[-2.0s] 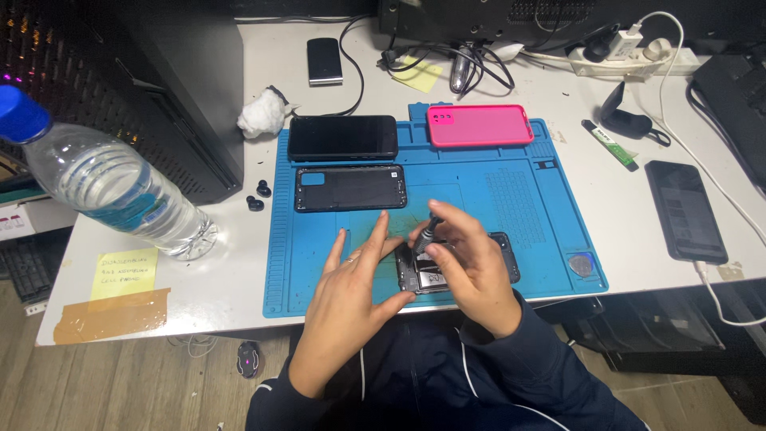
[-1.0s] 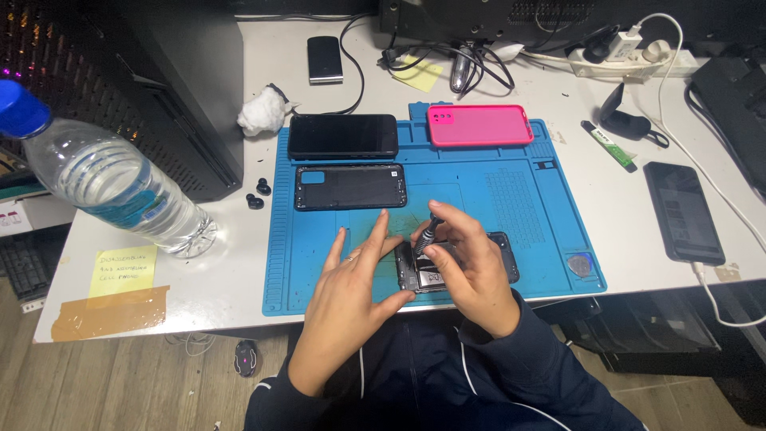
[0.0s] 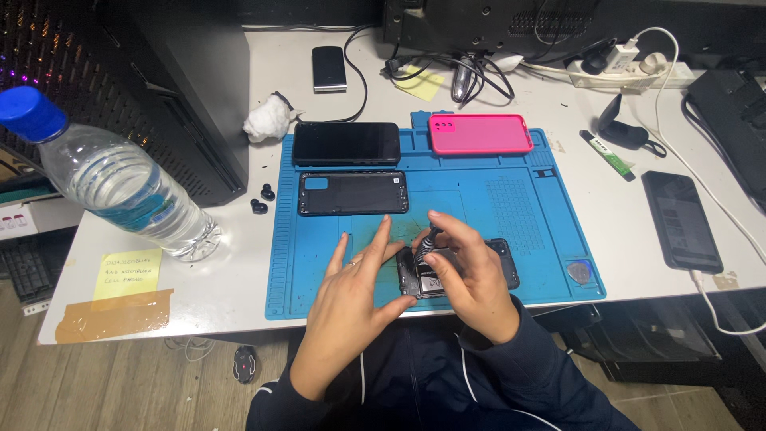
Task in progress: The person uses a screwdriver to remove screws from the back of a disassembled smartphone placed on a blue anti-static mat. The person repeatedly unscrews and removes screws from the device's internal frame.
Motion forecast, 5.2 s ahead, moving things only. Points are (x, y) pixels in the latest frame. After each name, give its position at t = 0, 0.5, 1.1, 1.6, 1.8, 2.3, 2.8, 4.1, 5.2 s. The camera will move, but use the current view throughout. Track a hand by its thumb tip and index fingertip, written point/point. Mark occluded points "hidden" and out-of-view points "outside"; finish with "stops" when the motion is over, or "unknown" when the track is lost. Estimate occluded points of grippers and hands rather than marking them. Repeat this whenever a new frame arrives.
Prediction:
black precision screwdriver: (427, 243) (432, 244) (435, 248) (440, 245) (442, 244) (440, 242) (428, 253) (419, 256) (420, 263)
left hand: (416, 304)/(389, 217) (416, 304)/(389, 218) (404, 280)/(403, 277) (338, 232)/(342, 226) (338, 234)/(342, 226) (424, 304)/(404, 227) (410, 300)/(404, 229) (388, 286)/(398, 230) (385, 285)/(398, 227)
right hand: (432, 258)/(436, 218) (434, 255)/(438, 215) (437, 260)/(455, 222) (440, 257)/(467, 214) (439, 257)/(464, 213) (434, 255)/(453, 211) (425, 268)/(435, 225) (409, 275)/(415, 233) (430, 264)/(415, 244)

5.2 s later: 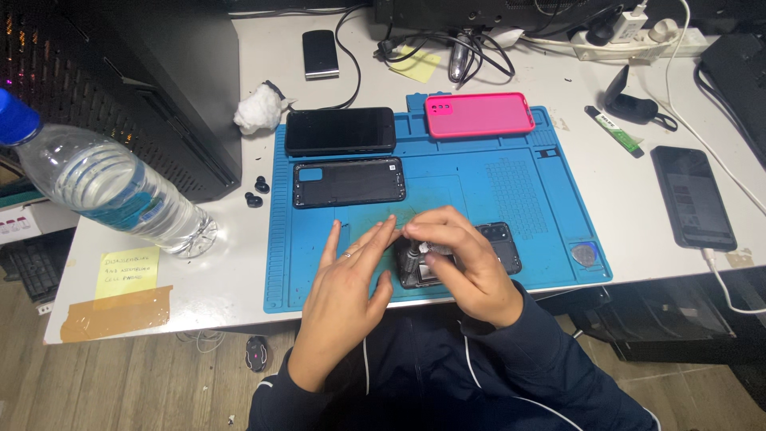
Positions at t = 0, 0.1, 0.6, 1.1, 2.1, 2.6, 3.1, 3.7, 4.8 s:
black precision screwdriver: (416, 253) (418, 252) (418, 251) (418, 247) (418, 269) (423, 259) (462, 305) (429, 340) (430, 335)
left hand: (384, 275)/(395, 217) (386, 275)/(395, 216) (385, 276)/(395, 218) (384, 275)/(395, 217) (387, 275)/(398, 220) (406, 282)/(404, 267) (392, 271)/(400, 256) (402, 284)/(401, 280) (401, 284)/(403, 280)
right hand: (428, 253)/(410, 233) (409, 276)/(415, 231) (431, 252)/(414, 231) (415, 260)/(414, 222) (422, 278)/(425, 247) (430, 264)/(441, 238) (441, 307)/(447, 290) (419, 338)/(421, 339) (424, 335)/(425, 336)

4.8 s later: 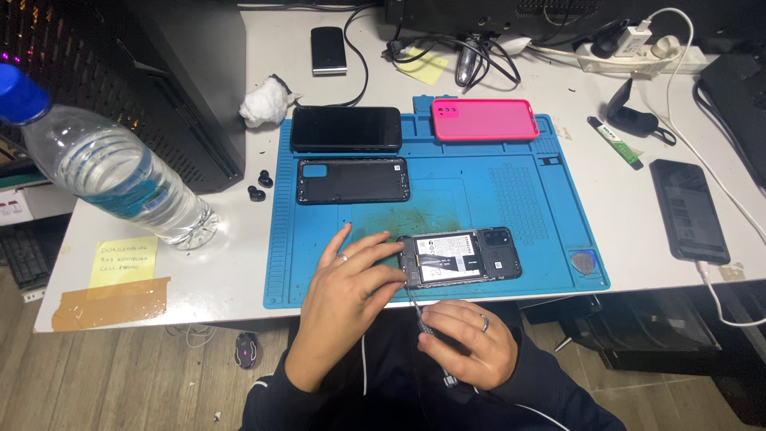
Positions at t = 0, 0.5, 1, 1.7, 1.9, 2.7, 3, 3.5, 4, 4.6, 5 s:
black precision screwdriver: (430, 335) (431, 335) (431, 336) (431, 335) (432, 335) (459, 262) (439, 252) (433, 253) (430, 258) (424, 257) (421, 256)
right hand: (423, 335)/(424, 336) (422, 335)/(424, 336) (423, 340)/(426, 339) (422, 338)/(424, 335) (422, 337)/(424, 335) (448, 272)/(466, 233) (434, 263)/(461, 219) (426, 268)/(448, 224) (424, 272)/(441, 228) (415, 272)/(434, 225) (412, 281)/(433, 231)

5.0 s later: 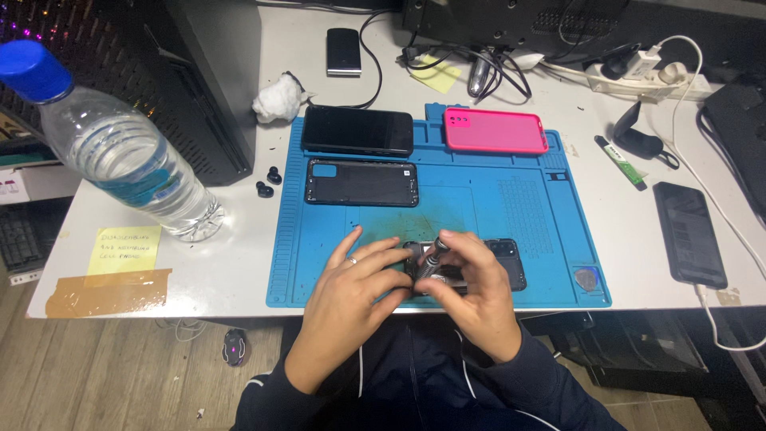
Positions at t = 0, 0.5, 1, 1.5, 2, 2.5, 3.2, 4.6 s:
black precision screwdriver: (431, 261) (428, 267) (429, 265) (433, 262) (435, 266) (435, 267) (440, 271) (485, 260)
left hand: (409, 292)/(408, 289) (412, 294)/(408, 288) (411, 293)/(408, 289) (412, 294)/(409, 287) (411, 293)/(409, 288) (411, 294)/(409, 289) (414, 296)/(411, 289) (323, 226)/(347, 214)
right hand: (419, 286)/(445, 237) (445, 276)/(442, 244) (454, 275)/(441, 243) (428, 279)/(447, 236) (429, 281)/(452, 241) (429, 284)/(449, 246) (435, 284)/(462, 252) (475, 276)/(515, 237)

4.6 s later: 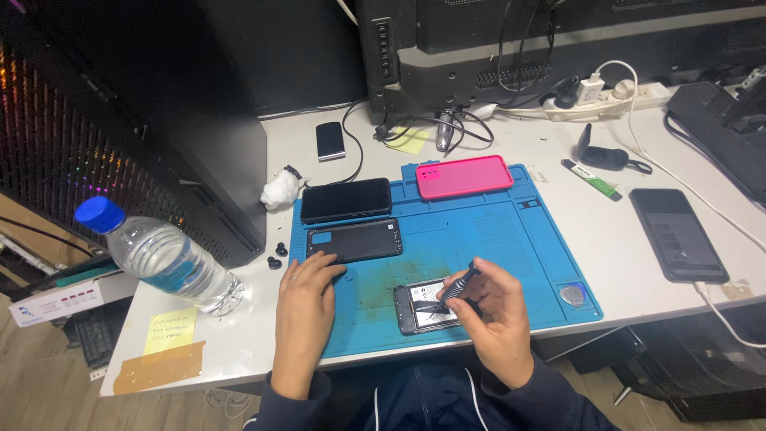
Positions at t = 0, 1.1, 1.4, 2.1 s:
black precision screwdriver: (456, 287) (455, 285) (456, 284) (431, 296)
left hand: (325, 283)/(344, 269) (321, 290)/(348, 278) (316, 290)/(341, 277) (422, 345)/(420, 285)
right hand: (452, 303)/(475, 262) (452, 299)/(475, 259) (452, 299)/(475, 259) (428, 311)/(441, 267)

